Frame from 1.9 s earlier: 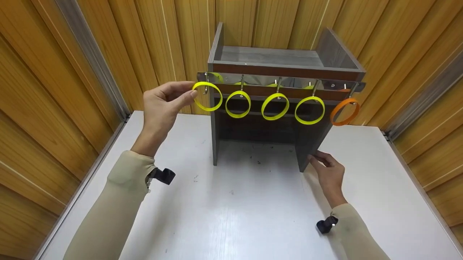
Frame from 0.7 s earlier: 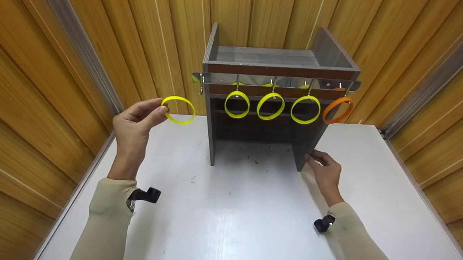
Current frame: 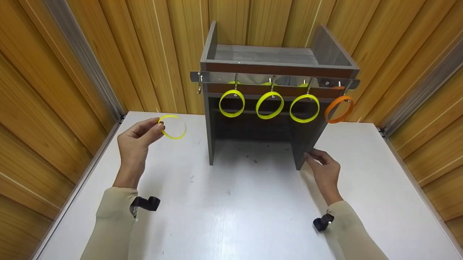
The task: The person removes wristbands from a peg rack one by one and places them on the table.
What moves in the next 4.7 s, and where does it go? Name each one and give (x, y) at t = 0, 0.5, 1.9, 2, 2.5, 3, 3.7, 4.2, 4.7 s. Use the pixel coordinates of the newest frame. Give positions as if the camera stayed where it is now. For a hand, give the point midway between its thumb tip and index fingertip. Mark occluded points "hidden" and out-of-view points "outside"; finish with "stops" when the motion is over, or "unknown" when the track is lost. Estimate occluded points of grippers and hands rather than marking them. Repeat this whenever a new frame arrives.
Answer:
yellow silicone wristband: (172, 127) (178, 140) (189, 159) (189, 160) (192, 162) stops
left hand: (165, 125) (171, 138) (185, 157) (186, 158) (188, 160) (185, 162) (196, 138) (207, 126) (221, 114)

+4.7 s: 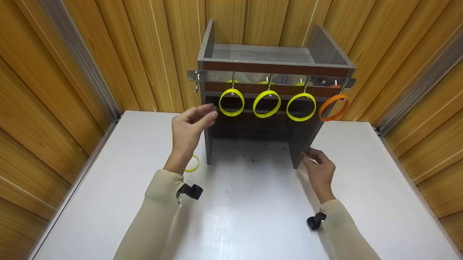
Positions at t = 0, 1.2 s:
left hand: (218, 113) (224, 104)

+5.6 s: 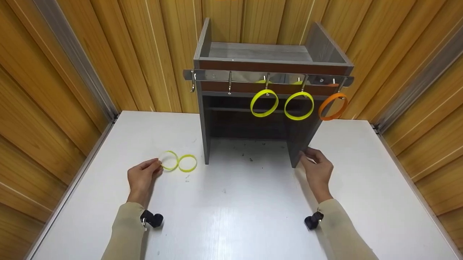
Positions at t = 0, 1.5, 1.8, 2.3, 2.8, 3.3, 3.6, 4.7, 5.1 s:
left hand: (162, 163) (173, 147) (179, 142) (195, 134) (213, 127) (227, 121) (235, 118) (257, 111) (256, 108)

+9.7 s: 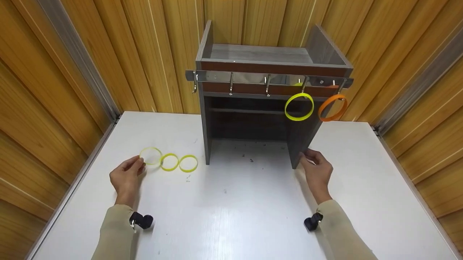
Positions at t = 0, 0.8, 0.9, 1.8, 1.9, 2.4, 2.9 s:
left hand: (144, 160) (144, 167) (145, 168) (155, 156) (159, 153) (181, 141) (206, 135)

